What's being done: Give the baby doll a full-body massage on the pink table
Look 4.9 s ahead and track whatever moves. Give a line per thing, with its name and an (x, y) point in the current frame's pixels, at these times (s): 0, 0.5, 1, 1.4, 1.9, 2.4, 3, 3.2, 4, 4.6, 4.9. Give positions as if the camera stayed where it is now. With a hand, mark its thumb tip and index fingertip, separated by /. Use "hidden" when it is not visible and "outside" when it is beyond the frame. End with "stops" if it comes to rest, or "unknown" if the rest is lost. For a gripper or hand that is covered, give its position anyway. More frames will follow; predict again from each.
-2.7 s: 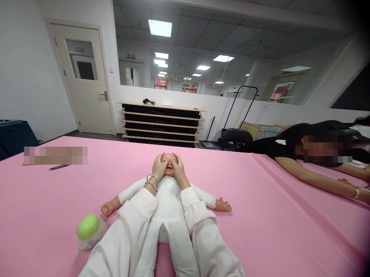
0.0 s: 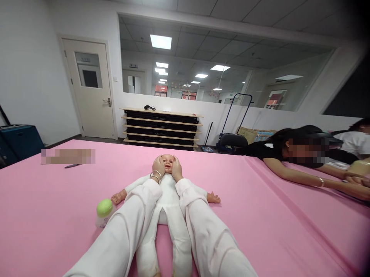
left hand: (160, 158)/(163, 156) (167, 166)/(162, 159) (169, 170)/(163, 159) (168, 171)/(163, 159) (169, 171)/(163, 159) (164, 167)/(163, 159) (167, 170)/(163, 159) (165, 167)/(163, 159) (165, 168)/(163, 159) (169, 172)/(163, 160) (166, 168)/(163, 159)
right hand: (174, 160)/(173, 156) (170, 166)/(174, 161) (170, 169)/(174, 162) (170, 170)/(174, 162) (169, 170)/(175, 163) (171, 169)/(174, 163) stops

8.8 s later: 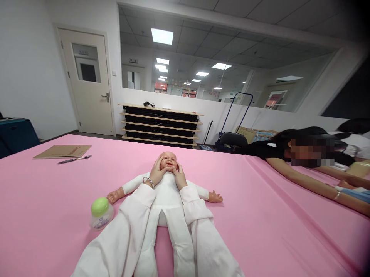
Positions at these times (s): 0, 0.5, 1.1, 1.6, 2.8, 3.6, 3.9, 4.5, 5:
left hand: (168, 167)/(164, 156) (167, 165)/(164, 156) (166, 165)/(164, 156) (171, 170)/(165, 157) (160, 163)/(162, 157) (146, 205)/(150, 195) stops
right hand: (172, 165)/(175, 161) (172, 165)/(175, 161) (172, 167)/(175, 161) (172, 166)/(175, 161) (174, 169)/(176, 162) (184, 206)/(179, 194) stops

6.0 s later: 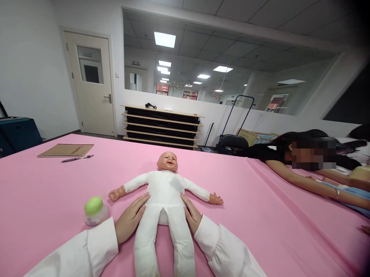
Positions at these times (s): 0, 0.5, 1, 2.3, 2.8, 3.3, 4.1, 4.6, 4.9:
clear bottle with green cap: (95, 212) (95, 212) (95, 212) (95, 212) (110, 207) (148, 250) (106, 210) stops

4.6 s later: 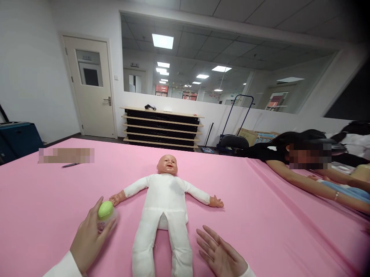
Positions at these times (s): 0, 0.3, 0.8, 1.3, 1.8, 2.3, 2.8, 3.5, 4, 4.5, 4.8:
left hand: (115, 216)/(102, 198) (114, 216)/(102, 198) (107, 220)/(102, 200) (111, 228)/(114, 208) (161, 198)/(167, 188) (161, 198)/(164, 188) (160, 200)/(165, 197) (152, 193)/(155, 189) (159, 198)/(162, 188) (155, 197)/(161, 192) (159, 199)/(165, 191)
right hand: (219, 237)/(206, 226) (218, 240)/(203, 228) (214, 243)/(200, 234) (208, 244)/(199, 235) (174, 206)/(168, 196) (176, 201)/(174, 190) (171, 211)/(164, 205) (181, 204)/(175, 201) (176, 203)/(171, 194) (176, 206)/(171, 199) (173, 206)/(166, 197)

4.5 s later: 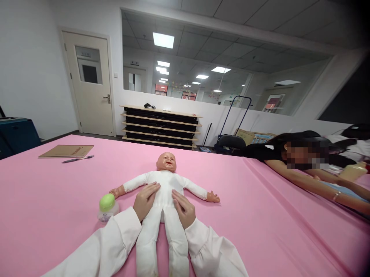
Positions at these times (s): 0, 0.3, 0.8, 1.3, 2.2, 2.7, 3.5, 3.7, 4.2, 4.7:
left hand: (155, 191)/(161, 187) (159, 194)/(165, 186) (156, 190)/(160, 188) (157, 190)/(159, 182) (160, 194)/(165, 185) (162, 187)/(166, 183) (146, 177)/(146, 172) (153, 178)/(155, 172) (145, 179)/(146, 174) (151, 179)/(153, 171)
right hand: (175, 200)/(170, 193) (173, 200)/(166, 192) (174, 200)/(169, 194) (176, 197)/(174, 187) (171, 201)/(168, 189) (168, 194)/(165, 186) (185, 182)/(188, 178) (180, 183)/(177, 176) (186, 185)/(188, 180) (181, 185)/(179, 177)

